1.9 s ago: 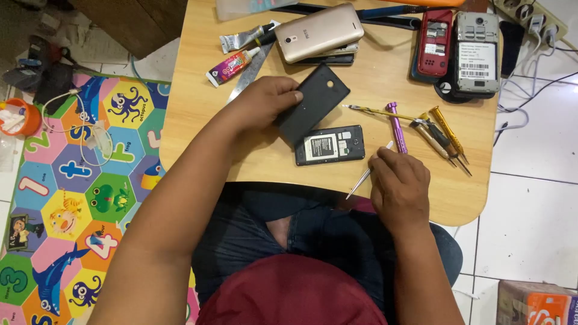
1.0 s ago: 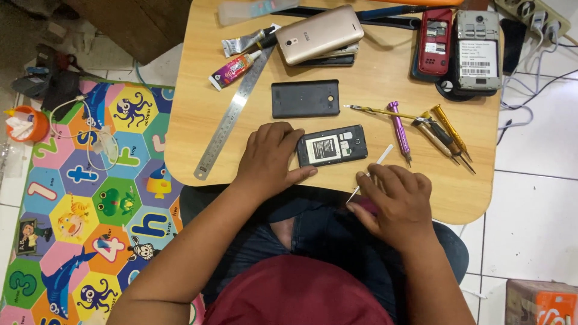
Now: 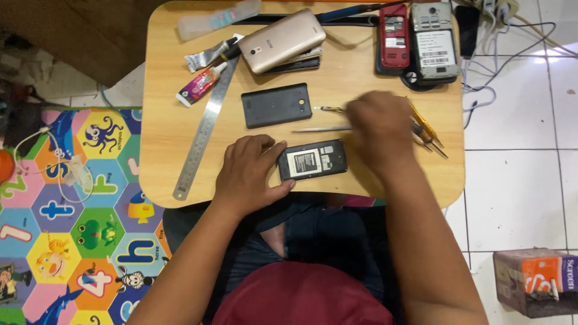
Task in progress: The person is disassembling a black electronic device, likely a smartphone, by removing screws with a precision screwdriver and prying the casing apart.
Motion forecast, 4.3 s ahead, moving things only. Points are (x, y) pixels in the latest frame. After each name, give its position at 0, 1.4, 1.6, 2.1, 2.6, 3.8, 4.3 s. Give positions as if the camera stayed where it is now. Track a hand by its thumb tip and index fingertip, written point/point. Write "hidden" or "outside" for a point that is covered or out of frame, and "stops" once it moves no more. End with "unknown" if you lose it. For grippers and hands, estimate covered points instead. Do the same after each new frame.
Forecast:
silver tweezers: (327, 129) (332, 116) stops
purple precision screwdriver: hidden (355, 139) (354, 130) (338, 129) (404, 120) (389, 177) (401, 177)
thin yellow craft knife: (332, 109) hidden (341, 141) (326, 129) (366, 119) stops
left hand: (292, 185)/(283, 145) (293, 186)/(287, 145) (292, 187)/(288, 144) (293, 185)/(286, 145) (292, 186)/(283, 145) (341, 208)/(339, 179) (295, 172)/(284, 172)
right hand: (351, 115)/(349, 110) (384, 140)/(364, 124) (377, 134)/(360, 119) (349, 132)/(346, 126) (418, 120)/(400, 104) (395, 177)/(444, 152) (402, 177)/(451, 155)

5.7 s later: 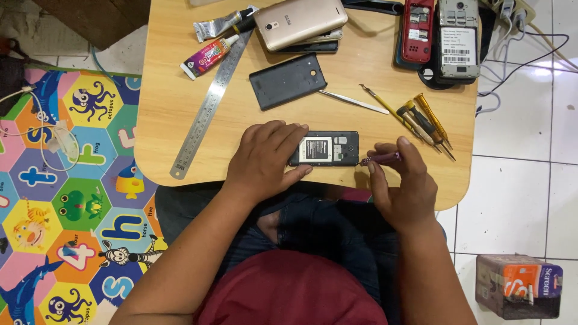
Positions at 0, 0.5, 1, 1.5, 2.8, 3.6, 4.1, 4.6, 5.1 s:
purple precision screwdriver: (382, 159) (379, 158) (375, 160) (378, 161) hidden (377, 155) (381, 155) (377, 164) (432, 167)
right hand: (371, 162)/(404, 135) (376, 150)/(406, 136) (368, 156)/(383, 144) (366, 158)/(394, 145) (404, 155)/(378, 165) (357, 152)/(389, 142) (373, 155)/(399, 139) (362, 162)/(388, 152) (449, 154)/(487, 159)

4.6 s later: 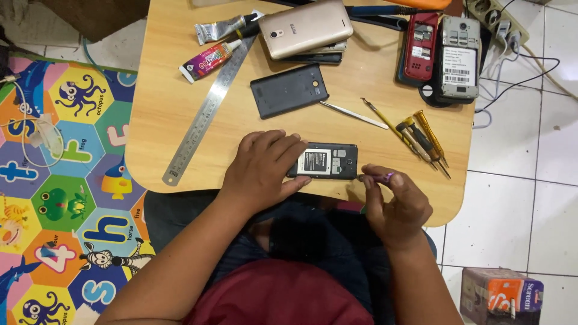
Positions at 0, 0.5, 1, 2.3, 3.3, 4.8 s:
black smartphone with exposed battery: (322, 161) (321, 160) (336, 152) stops
purple precision screwdriver: (378, 178) (433, 182) (399, 197) (392, 160) stops
pale gold screwdriver with black cap: (416, 146) (416, 146) (416, 146) (416, 146) (416, 146) (493, 177)
left hand: (308, 179)/(307, 142) (304, 183)/(303, 142) (377, 209)/(373, 200) (298, 150)/(294, 145) (297, 151)/(287, 154) (297, 152)/(287, 153)
right hand: (365, 176)/(394, 169) (455, 174)/(491, 180) (426, 202)/(455, 204) (471, 167)/(473, 163) (448, 162)/(445, 165) (461, 200)/(475, 160)

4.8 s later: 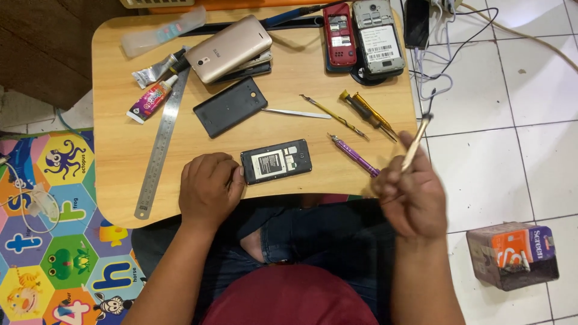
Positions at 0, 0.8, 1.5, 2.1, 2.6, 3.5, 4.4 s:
pale gold screwdriver with black cap: (414, 146) (386, 171) (329, 164) (309, 172) (307, 173) (311, 173) (315, 171)
left hand: (242, 165)/(235, 168) (241, 167)/(236, 166) (260, 188)/(243, 150) stops
right hand: (399, 176)/(407, 134) (360, 190)/(424, 145) (324, 171)/(349, 143) (310, 171)/(305, 156) (307, 173)/(306, 156) (315, 169)/(313, 158) (318, 167)/(316, 153)

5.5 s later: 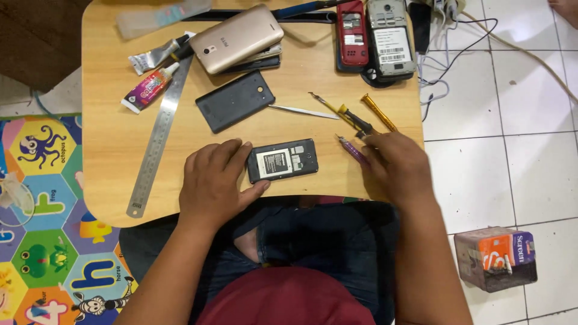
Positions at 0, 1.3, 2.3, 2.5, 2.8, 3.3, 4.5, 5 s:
black screwdriver with yellow cap: (359, 123) (359, 123) (391, 106) (441, 152) (390, 221) (384, 220) (367, 178) (357, 177)
left hand: (268, 182)/(251, 143) (265, 181)/(248, 143) (269, 183)/(251, 143) (273, 202)/(260, 165) (320, 233)/(319, 228) (317, 242)/(313, 243) (261, 190)/(246, 149) (266, 190)/(249, 150)
right hand: (365, 147)/(366, 140) (420, 109)/(417, 97) (390, 127)/(388, 91) (427, 168)/(430, 143) (383, 230)/(392, 213) (381, 227)/(387, 207) (358, 181)/(401, 162) (350, 180)/(387, 160)

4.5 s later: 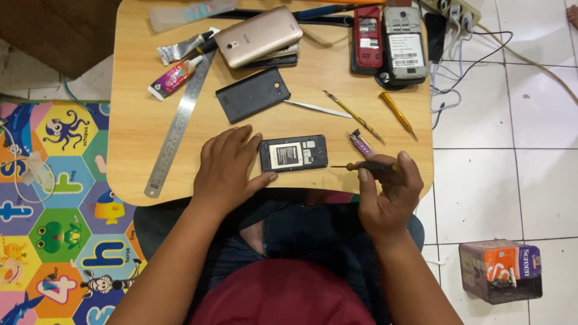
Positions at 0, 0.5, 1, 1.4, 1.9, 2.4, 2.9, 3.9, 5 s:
black screwdriver with yellow cap: (374, 166) (367, 165) (366, 165) (357, 163) (353, 163) (351, 161) (347, 155) (344, 160) (392, 143)
right hand: (365, 171)/(407, 152) (357, 169)/(395, 149) (359, 168)/(395, 151) (345, 165)/(375, 143) (343, 161)/(361, 140) (344, 159)/(359, 141) (341, 151)/(351, 132) (336, 156)/(344, 146) (401, 150)/(418, 156)

